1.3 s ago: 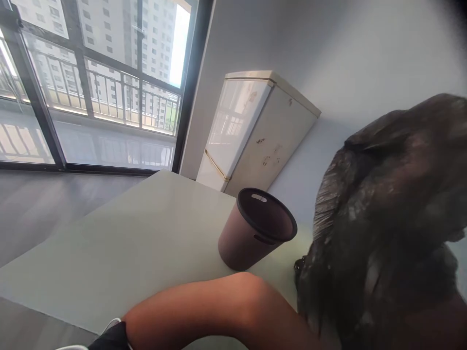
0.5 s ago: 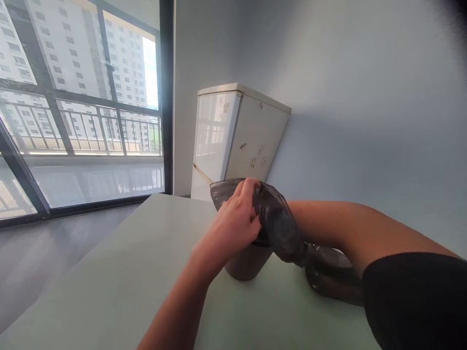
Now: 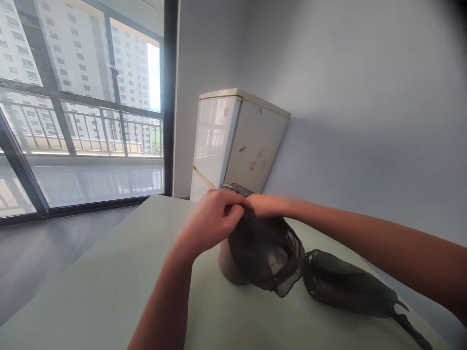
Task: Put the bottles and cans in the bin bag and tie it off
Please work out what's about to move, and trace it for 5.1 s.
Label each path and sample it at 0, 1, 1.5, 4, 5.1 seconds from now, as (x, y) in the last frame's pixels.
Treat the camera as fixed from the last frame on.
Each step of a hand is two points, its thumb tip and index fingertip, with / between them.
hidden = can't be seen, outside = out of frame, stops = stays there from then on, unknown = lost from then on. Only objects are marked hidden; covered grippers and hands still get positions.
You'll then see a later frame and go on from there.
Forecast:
mauve plastic waste bin: (241, 255) (241, 255) (241, 255) (241, 255) (269, 253)
black plastic bin bag: (264, 245) (247, 236) (251, 233) (258, 236) (271, 227)
left hand: (235, 207)/(252, 213) (218, 218)/(224, 218) (239, 203)/(241, 200) (210, 234)/(222, 226) (212, 214)/(219, 220)

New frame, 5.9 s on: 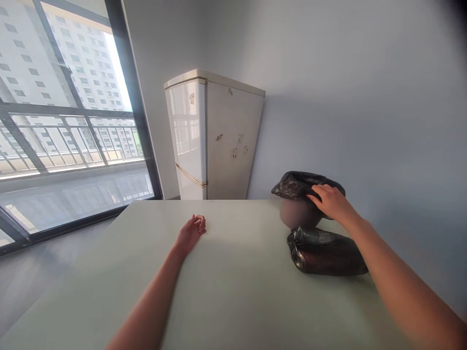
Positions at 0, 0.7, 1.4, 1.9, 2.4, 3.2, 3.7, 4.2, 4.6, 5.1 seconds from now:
black plastic bin bag: (305, 189) (317, 193) stops
black plastic bag: (327, 253) (300, 245) (228, 230) (231, 236) (235, 232) (232, 236) (236, 230) (229, 232) (232, 235) (233, 246)
left hand: (196, 215)/(202, 222) (213, 226)/(210, 236) (226, 247)/(226, 244) (225, 246)/(222, 250) (190, 222)/(192, 229) (198, 223)/(200, 227) (213, 234)/(211, 224) (186, 220)/(192, 218) (204, 226)/(191, 219) (206, 239)/(211, 230)
right hand: (307, 194)/(310, 192) (319, 253)/(318, 250) (241, 248)/(234, 247) (243, 247)/(241, 248) (270, 231)/(267, 233) (255, 240)/(247, 232) (260, 239)/(254, 227) (249, 252)/(243, 243) (247, 285)/(244, 292) (248, 250)/(241, 249)

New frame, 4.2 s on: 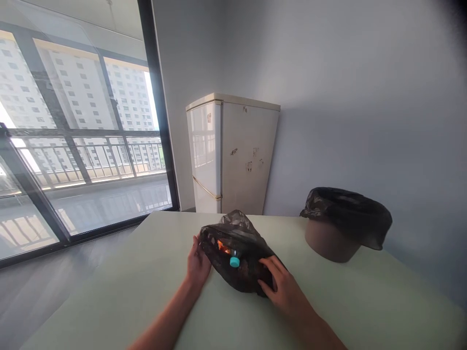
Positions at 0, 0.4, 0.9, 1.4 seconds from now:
black plastic bag: (241, 255) (245, 259) (247, 271) (249, 267)
left hand: (199, 235)/(205, 233) (216, 243)/(204, 234) (218, 257)/(224, 248) (220, 264)/(222, 241)
right hand: (265, 278)/(258, 267) (263, 321)/(259, 330) (263, 277)/(256, 275) (261, 271)/(237, 260)

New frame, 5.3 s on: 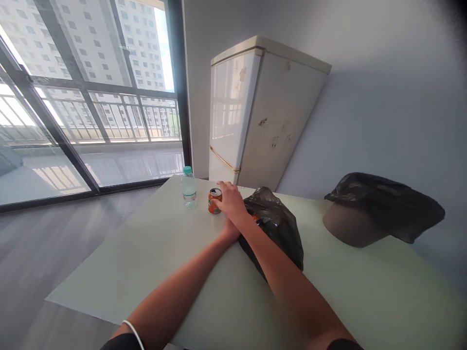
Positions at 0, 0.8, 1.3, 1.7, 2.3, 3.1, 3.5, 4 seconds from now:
clear bottle with teal cap: hidden (273, 219) (270, 219) (293, 217) (283, 256) (199, 210) (168, 219) (169, 219)
right hand: (213, 200)/(216, 188) (294, 220)/(286, 212) (276, 232)/(279, 220) (299, 208)/(301, 204) (264, 249)/(264, 231) (184, 221)/(199, 196) (164, 245)/(175, 222) (257, 222)/(257, 231)

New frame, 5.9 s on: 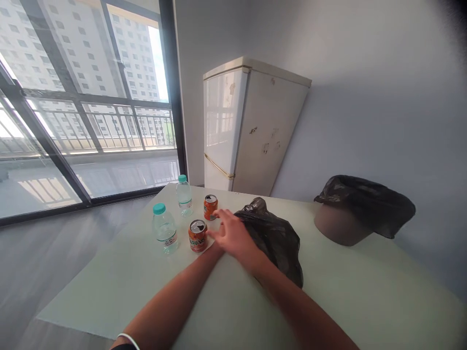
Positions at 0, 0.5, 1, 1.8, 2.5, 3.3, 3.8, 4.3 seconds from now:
black plastic bag: (271, 241) (280, 267) (289, 282) (265, 276) (294, 237) (278, 253) (289, 209) (300, 201)
left hand: (243, 226)/(246, 226) (243, 264)/(258, 261) (257, 236)/(253, 227) (248, 246)/(255, 234) (246, 231)/(247, 210) unknown
right hand: (210, 229)/(213, 219) (279, 240)/(276, 221) (310, 251)/(306, 263) (248, 216)/(244, 215) (296, 188)/(290, 186) (238, 220)/(238, 219) (336, 183)/(347, 183) (351, 177)/(354, 178)

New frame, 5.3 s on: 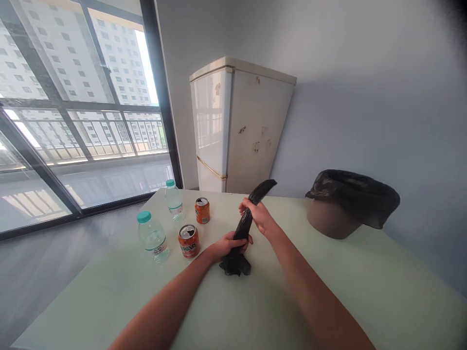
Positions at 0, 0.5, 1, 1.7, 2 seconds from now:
black plastic bag: (243, 231) (249, 225) (232, 245) (231, 238) (232, 238)
left hand: (247, 241)/(249, 243) (247, 254)/(251, 251) (230, 224)/(246, 238) (231, 241)/(239, 233) (236, 240)/(235, 237)
right hand: (241, 198)/(242, 207) (257, 191)/(258, 201) (240, 221)/(234, 226) (242, 220)/(230, 214) (228, 218)/(223, 224)

